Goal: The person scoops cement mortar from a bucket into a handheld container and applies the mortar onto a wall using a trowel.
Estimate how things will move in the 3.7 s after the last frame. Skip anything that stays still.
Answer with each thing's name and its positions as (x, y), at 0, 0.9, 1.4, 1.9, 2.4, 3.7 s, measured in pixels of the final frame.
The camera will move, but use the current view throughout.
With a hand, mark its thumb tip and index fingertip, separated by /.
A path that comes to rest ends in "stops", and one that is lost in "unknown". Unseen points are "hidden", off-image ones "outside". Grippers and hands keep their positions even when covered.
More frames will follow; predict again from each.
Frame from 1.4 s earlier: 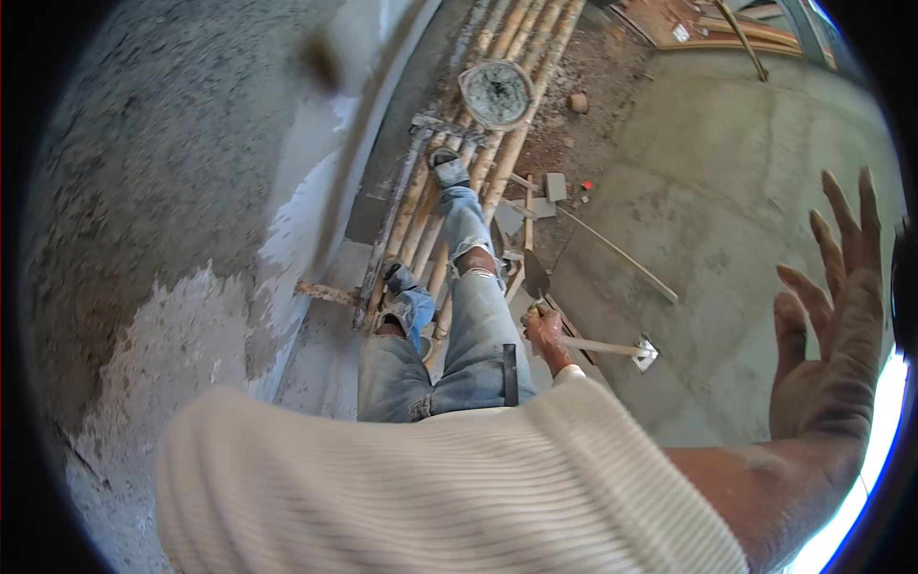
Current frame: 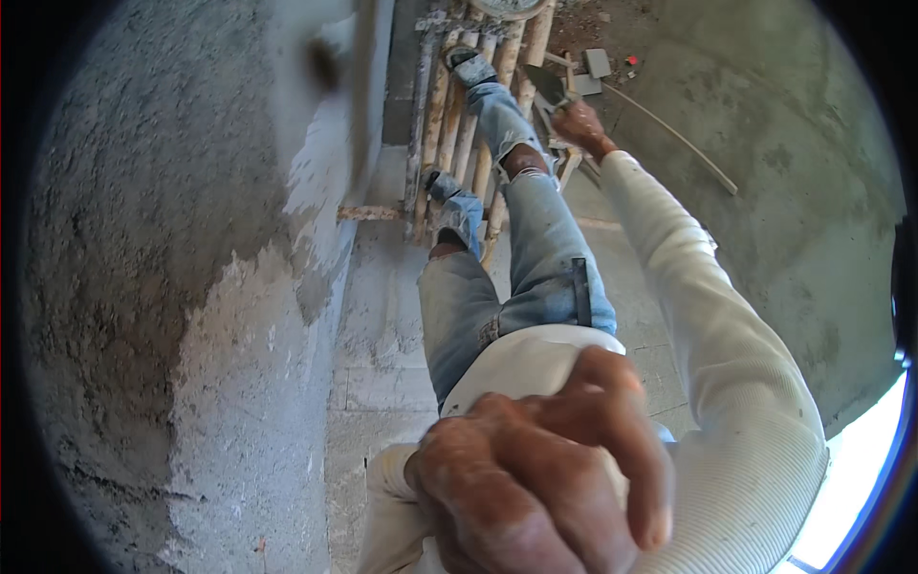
metal mason's trowel: (548, 88) (528, 88) outside outside outside (530, 21)
left hand: (518, 555)/(593, 568) outside (414, 193)/(417, 191) (424, 186)/(430, 189) (411, 204)/(416, 207) (417, 343)/(420, 343)
right hand: (556, 116)/(562, 117) (541, 120)/(542, 123) outside (512, 4)/(518, 7) (528, 10)/(529, 26) (528, 48)/(533, 49)

